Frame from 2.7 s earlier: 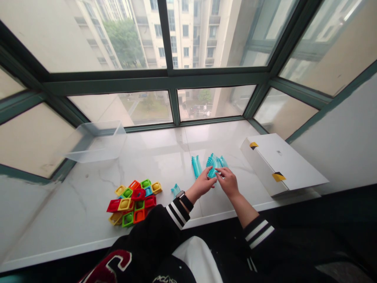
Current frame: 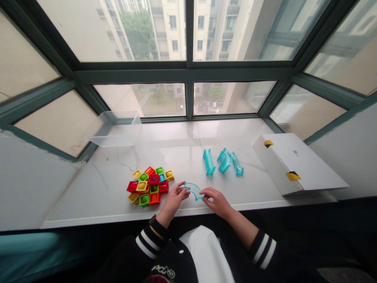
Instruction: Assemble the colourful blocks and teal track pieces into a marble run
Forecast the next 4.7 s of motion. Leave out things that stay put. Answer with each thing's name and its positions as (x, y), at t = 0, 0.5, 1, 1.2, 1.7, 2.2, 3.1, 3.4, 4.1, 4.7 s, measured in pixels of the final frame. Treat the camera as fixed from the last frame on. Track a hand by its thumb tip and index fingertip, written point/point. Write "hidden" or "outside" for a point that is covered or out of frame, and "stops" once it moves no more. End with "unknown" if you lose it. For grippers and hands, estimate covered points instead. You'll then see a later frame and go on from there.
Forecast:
curved teal track piece: (193, 189) (194, 188) (203, 177) (209, 172) (214, 166) (230, 158) stops
left hand: (187, 187)/(185, 183) (185, 185)/(185, 182) (197, 184)/(196, 178) (207, 188)/(205, 179) (216, 189)/(215, 176) (231, 173)/(226, 161) (233, 169)/(222, 158) stops
right hand: (205, 199)/(199, 195) (205, 196)/(199, 193) (215, 187)/(211, 187) (220, 184)/(216, 182) (225, 179)/(221, 177) (234, 168)/(231, 165) (231, 164)/(228, 163) stops

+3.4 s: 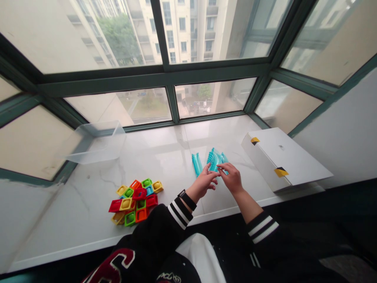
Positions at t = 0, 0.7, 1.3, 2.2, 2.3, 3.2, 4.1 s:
colourful block assembly: (135, 203) (135, 203) (135, 203) (135, 203) (135, 203) (138, 204) (164, 202)
red cube block: (140, 193) (140, 193) (140, 193) (140, 193) (140, 193) (140, 193) (169, 196)
yellow cube block: (127, 204) (127, 204) (127, 204) (127, 204) (127, 204) (127, 204) (159, 203)
left hand: (221, 173)/(210, 162) (220, 172)/(211, 162) (220, 173)/(211, 162) (194, 171)/(190, 160) (179, 174)/(177, 164) (136, 201)/(133, 192) (166, 204)/(164, 192)
right hand: (219, 168)/(216, 166) (219, 169)/(217, 165) (219, 169)/(217, 165) (220, 194)/(217, 190) (219, 195)/(216, 192) (214, 195)/(212, 189) (213, 195)/(211, 191)

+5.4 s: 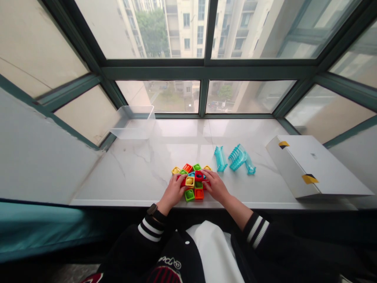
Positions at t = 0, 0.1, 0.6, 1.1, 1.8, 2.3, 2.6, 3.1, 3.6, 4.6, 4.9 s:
colourful block assembly: (192, 182) (192, 182) (192, 182) (193, 181) (193, 181) (191, 180) (188, 179) (186, 178) stops
red cube block: (199, 176) (200, 176) (203, 173) (221, 177) (239, 182) (245, 180) (243, 179) (239, 179) stops
yellow cube block: (190, 182) (190, 182) (190, 182) (190, 182) (190, 182) (186, 181) (183, 180) (180, 180) (180, 179) (186, 185) (200, 179)
red cube block: (183, 182) (183, 182) (183, 182) (183, 182) (183, 182) (180, 181) (176, 181) (173, 180) (174, 180) (179, 185) (183, 180)
left hand: (185, 186)/(189, 176) (185, 186)/(188, 176) (185, 186)/(187, 176) (185, 186)/(187, 177) (187, 185)/(187, 176) (184, 185)/(183, 176) (180, 184)/(179, 175) (177, 183)/(177, 175) (178, 184)/(177, 175) (178, 189)/(183, 180) (186, 183)/(185, 174)
right hand: (205, 181)/(201, 171) (203, 180)/(198, 171) (206, 177)/(203, 168) (222, 183)/(224, 171) (243, 188)/(238, 176) (249, 186)/(244, 174) (246, 185)/(241, 174) (243, 185)/(237, 174) (247, 184)/(241, 174) (188, 193)/(185, 179) (201, 185)/(202, 176)

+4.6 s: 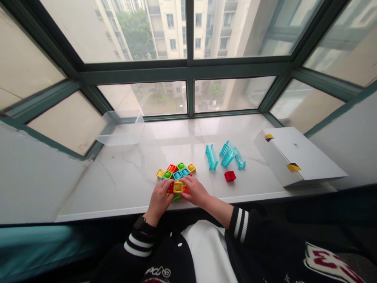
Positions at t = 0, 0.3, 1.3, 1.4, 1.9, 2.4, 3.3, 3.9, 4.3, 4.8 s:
yellow cube block: (178, 186) (192, 179) (202, 181) (202, 181) (199, 181) (200, 182) (205, 184) (216, 175) stops
red cube block: (171, 187) (175, 182) (169, 179) stops
left hand: (171, 191)/(175, 182) (178, 184)/(177, 175) (197, 186)/(199, 183) (199, 186)/(202, 183) (196, 182)/(198, 183) (196, 182)/(197, 183) (198, 188)/(196, 181) (174, 186)/(175, 183) (174, 185)/(175, 183) (171, 184)/(172, 181)
right hand: (181, 194)/(177, 180) (193, 185)/(193, 175) (202, 189)/(202, 177) (202, 189)/(202, 177) (203, 188)/(202, 175) (203, 188)/(203, 176) (207, 190)/(203, 178) (218, 179)/(215, 171) stops

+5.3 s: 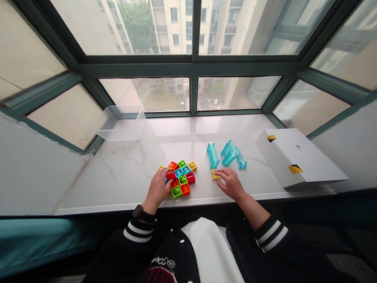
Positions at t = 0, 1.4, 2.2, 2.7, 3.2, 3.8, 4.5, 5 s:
red cube block: (170, 176) (198, 183) (198, 184) (202, 186) (220, 181) (232, 174) stops
left hand: (171, 180)/(171, 170) (196, 190)/(194, 178) (198, 189)/(195, 179) (201, 191)/(198, 181) (193, 187)/(194, 181) (184, 190)/(185, 179) stops
right hand: (217, 178)/(213, 175) (200, 189)/(199, 176) (201, 190)/(200, 177) (201, 190)/(197, 179) (219, 186)/(219, 174) (240, 176)/(236, 165) (237, 177)/(230, 166) (230, 179)/(230, 166)

